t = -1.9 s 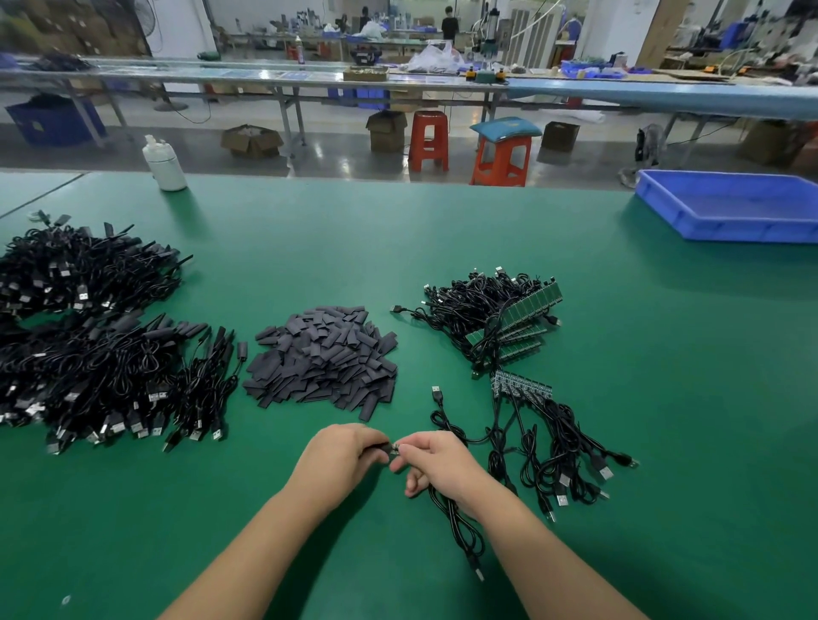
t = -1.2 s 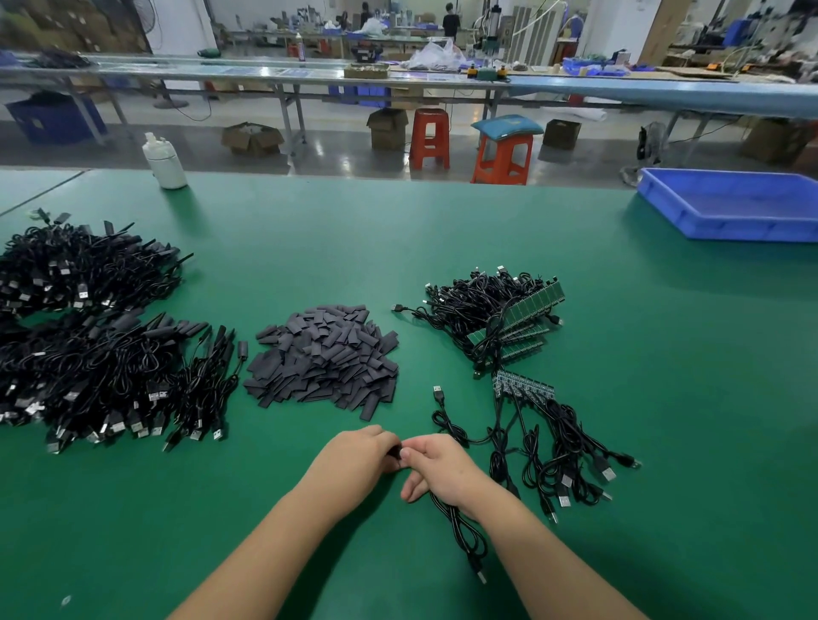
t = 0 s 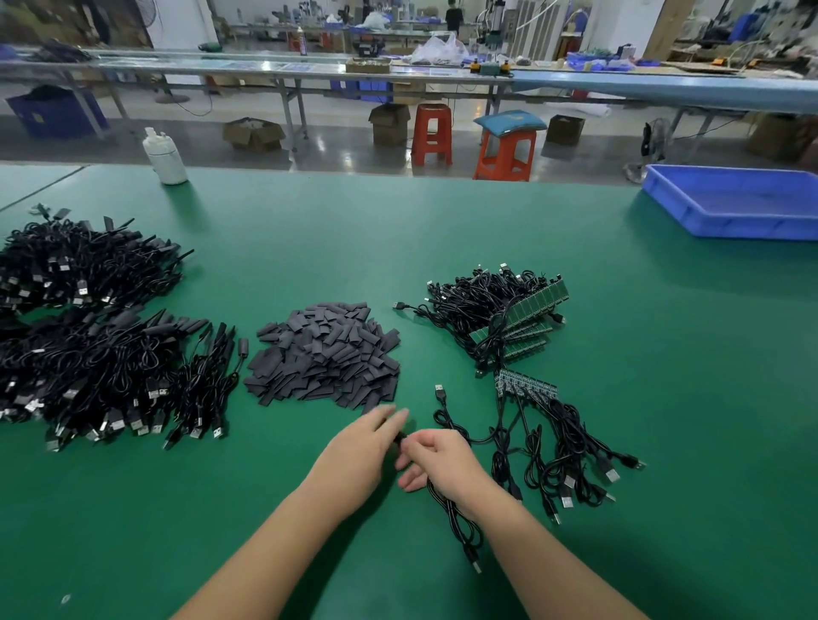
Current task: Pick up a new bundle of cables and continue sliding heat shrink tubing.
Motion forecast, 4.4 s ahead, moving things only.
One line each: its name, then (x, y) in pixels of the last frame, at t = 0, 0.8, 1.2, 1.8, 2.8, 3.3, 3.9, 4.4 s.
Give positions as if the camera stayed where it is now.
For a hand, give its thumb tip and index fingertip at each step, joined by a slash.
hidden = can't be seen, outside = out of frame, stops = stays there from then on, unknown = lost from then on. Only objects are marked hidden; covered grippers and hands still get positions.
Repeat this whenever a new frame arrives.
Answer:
black USB cable with small circuit board: (456, 516) (315, 359) (311, 367) (304, 379) stops
black USB cable with small circuit board: (500, 458) (500, 458) (503, 468) (497, 438) (492, 516) (463, 499) stops
bundle of black cables on a circuit board strip: (557, 437) (569, 430) (571, 433) (571, 448) stops
dark gray heat shrink sleeve: (400, 438) (326, 304) hidden hidden hidden hidden hidden hidden
dark gray heat shrink sleeve: hidden hidden hidden (383, 402) (370, 423) (373, 440) (382, 440) (385, 443)
left hand: (379, 446)/(403, 410) (325, 357)/(313, 348) (317, 367)/(315, 353) (385, 406)/(382, 391) (369, 422)/(378, 422) (372, 441)/(375, 434) (378, 440)/(384, 425) (380, 442)/(387, 431)
right hand: (404, 443)/(396, 455) (493, 397)/(506, 398) (498, 407)/(505, 420) (471, 335)/(460, 310) (411, 424)/(411, 449) (404, 450)/(397, 436) (405, 452)/(397, 442) (403, 454)/(398, 443)

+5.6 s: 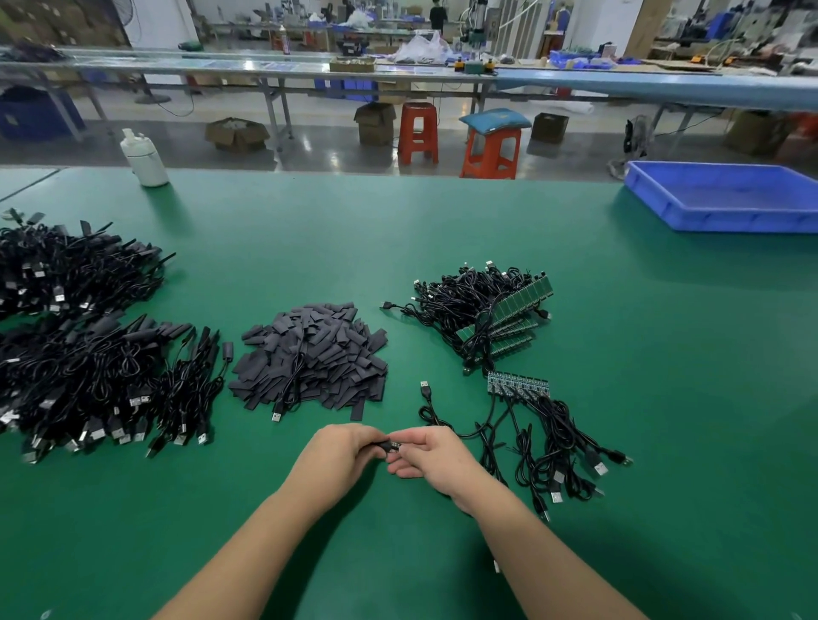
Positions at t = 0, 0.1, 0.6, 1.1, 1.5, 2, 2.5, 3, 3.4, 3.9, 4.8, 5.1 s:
black USB cable with small circuit board: (290, 381) (290, 381) (290, 381) (290, 381) (290, 381) (290, 381) (290, 381) (290, 381) (290, 381) (275, 378) (249, 373) (138, 369)
black USB cable with small circuit board: (463, 509) (464, 509) (444, 500) (448, 498) (446, 496) (447, 490) (445, 490) (441, 498) (426, 471) (292, 354) (241, 339) (140, 347)
dark gray heat shrink sleeve: (386, 446) (387, 447) (384, 448) (384, 449) (383, 449) (384, 451) (383, 454) (392, 453) (398, 369) (298, 290) (284, 285) (171, 309)
left hand: (379, 445)/(389, 435) (381, 446)/(392, 435) (382, 449)/(390, 441) (383, 449)/(392, 438) (381, 449)/(385, 443) (380, 464)/(383, 455) (381, 460)/(386, 451) (374, 464)/(388, 445) (389, 414)/(388, 394) (306, 343)/(313, 351) (268, 317)/(255, 318) (163, 344)/(133, 340)
right hand: (403, 450)/(391, 439) (405, 449)/(393, 437) (401, 448)/(389, 438) (397, 450)/(387, 443) (397, 449)/(387, 450) (395, 452)/(387, 455) (395, 453)/(388, 451) (402, 448)/(392, 430) (399, 386)/(384, 387) (395, 429)/(396, 410) (401, 445)/(392, 423) (401, 445)/(393, 422)

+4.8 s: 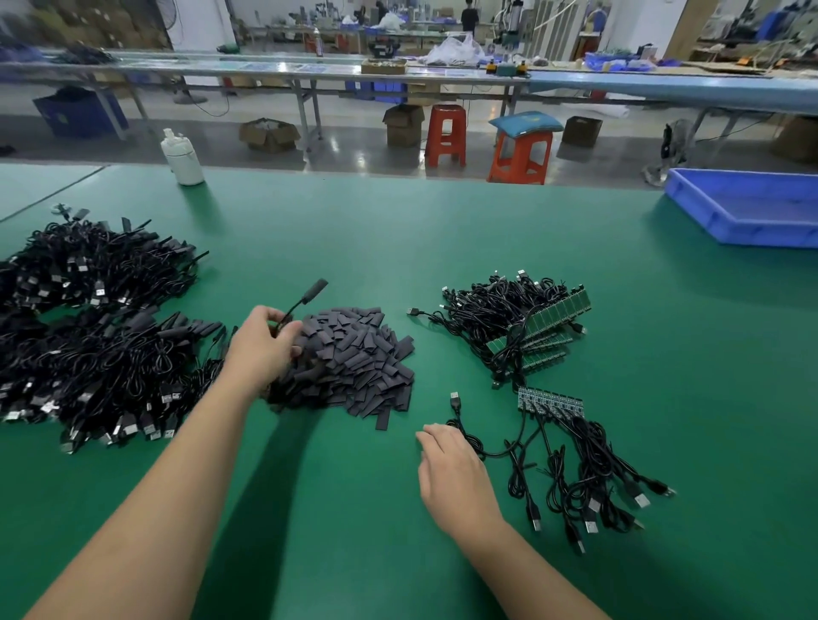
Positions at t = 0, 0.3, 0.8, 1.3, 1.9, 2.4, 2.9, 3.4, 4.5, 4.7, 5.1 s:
black USB cable with small circuit board: (277, 377) (171, 367) hidden hidden hidden hidden hidden hidden hidden hidden hidden
black USB cable with small circuit board: (271, 343) (173, 345) hidden hidden hidden hidden hidden hidden hidden hidden hidden
black USB cable with small circuit board: (465, 435) (465, 435) (465, 435) (492, 452) (454, 496) (457, 500) (445, 488) (463, 468) (440, 497) stops
bundle of black cables on a circuit board strip: (582, 455) (582, 455) (582, 455) (571, 462) (555, 467) (550, 474) (547, 467) (567, 468) stops
dark gray heat shrink sleeve: (314, 290) (204, 309) hidden hidden hidden hidden hidden hidden hidden hidden hidden
dark gray heat shrink sleeve: (382, 419) (382, 419) (382, 419) (382, 419) (382, 419) (382, 419) hidden hidden (379, 420) (392, 430) (387, 445)
left hand: (298, 321)/(285, 322) (196, 343)/(167, 338) (260, 344)/(253, 316) (491, 461)/(495, 438) (501, 405)/(489, 408) (489, 404)/(488, 420) (436, 383)/(445, 395) (435, 366)/(438, 373) (382, 421)/(369, 424) (386, 434)/(384, 429) (388, 447)/(387, 432)
right hand: (427, 459)/(417, 435) (426, 459)/(418, 434) (423, 458)/(424, 442) (537, 395)/(541, 372) (504, 390)/(499, 393) (501, 395)/(493, 400) (533, 383)/(526, 383) (453, 392)/(426, 398) (436, 447)/(426, 438) (439, 448)/(427, 439) (441, 452)/(425, 445)

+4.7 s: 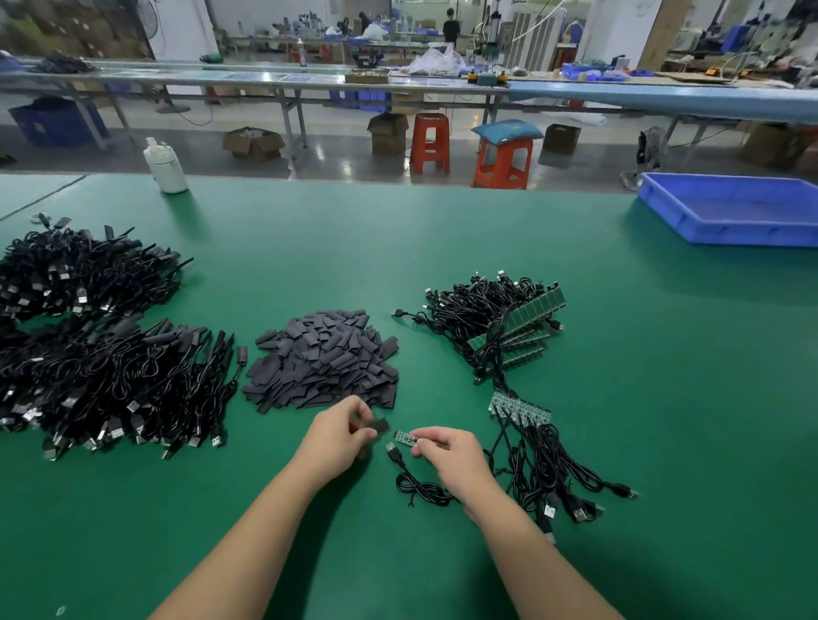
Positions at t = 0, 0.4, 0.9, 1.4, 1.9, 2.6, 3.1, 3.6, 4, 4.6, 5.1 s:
black USB cable with small circuit board: (423, 487) (423, 488) (422, 487) (423, 488) (423, 489) (423, 490) (426, 491) (430, 494) (431, 494) (402, 432) (176, 380)
dark gray heat shrink sleeve: (377, 426) (372, 441) (388, 441) (392, 446) (393, 447) (404, 448) (411, 448) (416, 450) (431, 411) (455, 351) hidden
left hand: (371, 430)/(369, 425) (373, 443)/(372, 429) (383, 441)/(386, 430) (388, 445)/(394, 429) (394, 444)/(401, 432) (405, 446)/(410, 440) (406, 449)/(416, 442) (415, 451)/(424, 439) (409, 451)/(428, 421) (398, 433)/(404, 436) (177, 368)/(178, 378)
right hand: (423, 442)/(411, 434) (424, 446)/(409, 439) (423, 446)/(409, 439) (424, 448)/(410, 443) (423, 448)/(410, 444) (422, 449)/(410, 443) (419, 453)/(410, 438) (425, 452)/(412, 438) (422, 445)/(407, 435) (448, 378)/(439, 366) (509, 410)/(521, 391)

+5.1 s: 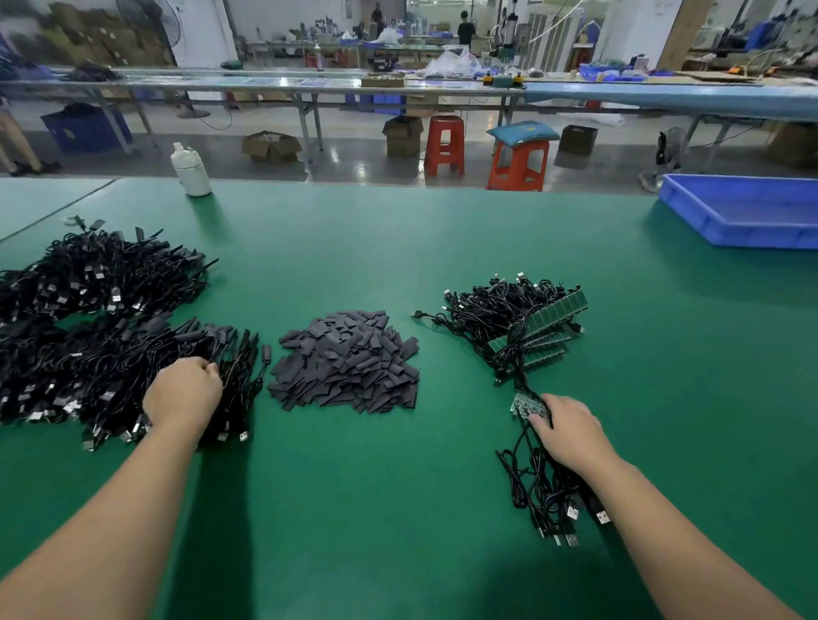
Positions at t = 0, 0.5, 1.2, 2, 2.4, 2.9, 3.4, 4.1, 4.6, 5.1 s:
black USB cable with small circuit board: (514, 478) (497, 496) (489, 484) (487, 479) (448, 513) (446, 514) (467, 527) (477, 535) (482, 535) (487, 535)
bundle of black cables on a circuit board strip: (550, 463) (530, 472) (529, 477) (551, 447) stops
dark gray heat shrink sleeve: hidden hidden hidden hidden hidden hidden (370, 402) (403, 446) (402, 446) (409, 451)
left hand: (207, 365)/(207, 374) (357, 376)/(364, 367) (472, 396)/(466, 417) (452, 396)/(450, 408) (417, 414)/(413, 421) (388, 409)/(385, 399) (369, 401)/(371, 401) (403, 449)/(411, 442) (396, 447)/(404, 439) (408, 458)/(416, 442)
right hand: (530, 412)/(542, 393) (495, 401)/(491, 399) (482, 382)/(480, 390) (456, 402)/(438, 416) (419, 433)/(410, 431) (432, 431)/(425, 434) (438, 443)/(433, 439) (431, 451)/(420, 445) stops

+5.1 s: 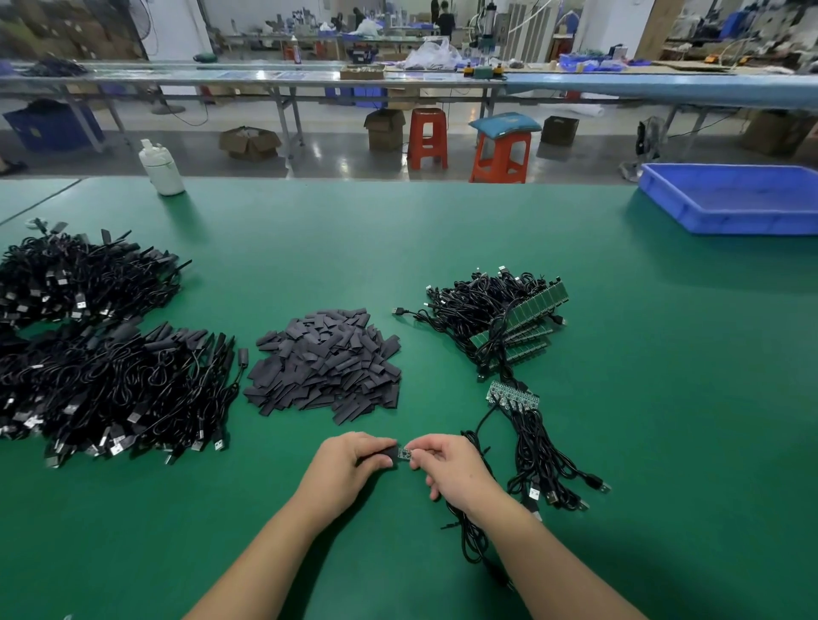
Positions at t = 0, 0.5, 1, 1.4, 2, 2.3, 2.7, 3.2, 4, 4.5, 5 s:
black USB cable with small circuit board: (472, 534) (470, 535) (466, 531) (465, 531) (441, 497) (409, 456) (207, 383) hidden hidden hidden hidden
bundle of black cables on a circuit board strip: (534, 445) (534, 445) (534, 445) (534, 445) (534, 445) (534, 445) (522, 452) (516, 455) (507, 470) (507, 453) (519, 428)
dark gray heat shrink sleeve: (391, 453) (400, 456) (399, 446) (409, 447) (427, 400) (430, 370) (237, 313) hidden hidden hidden hidden
left hand: (390, 459)/(398, 443) (404, 457)/(413, 450) (399, 449)/(408, 438) (411, 449)/(411, 441) (407, 443)/(405, 426) (413, 445)/(421, 445) (216, 364)/(206, 368) (281, 374)/(286, 361) (450, 389)/(453, 403) (449, 388)/(455, 396) (476, 426)/(485, 441)
right hand: (416, 454)/(404, 449) (414, 456)/(405, 432) (412, 446)/(400, 458) (416, 449)/(397, 452) (431, 419)/(417, 417) (427, 389)/(414, 382) (507, 391)/(520, 368) (496, 386)/(500, 383) (458, 384)/(453, 389) (480, 369)/(477, 377) (510, 356)/(508, 366)

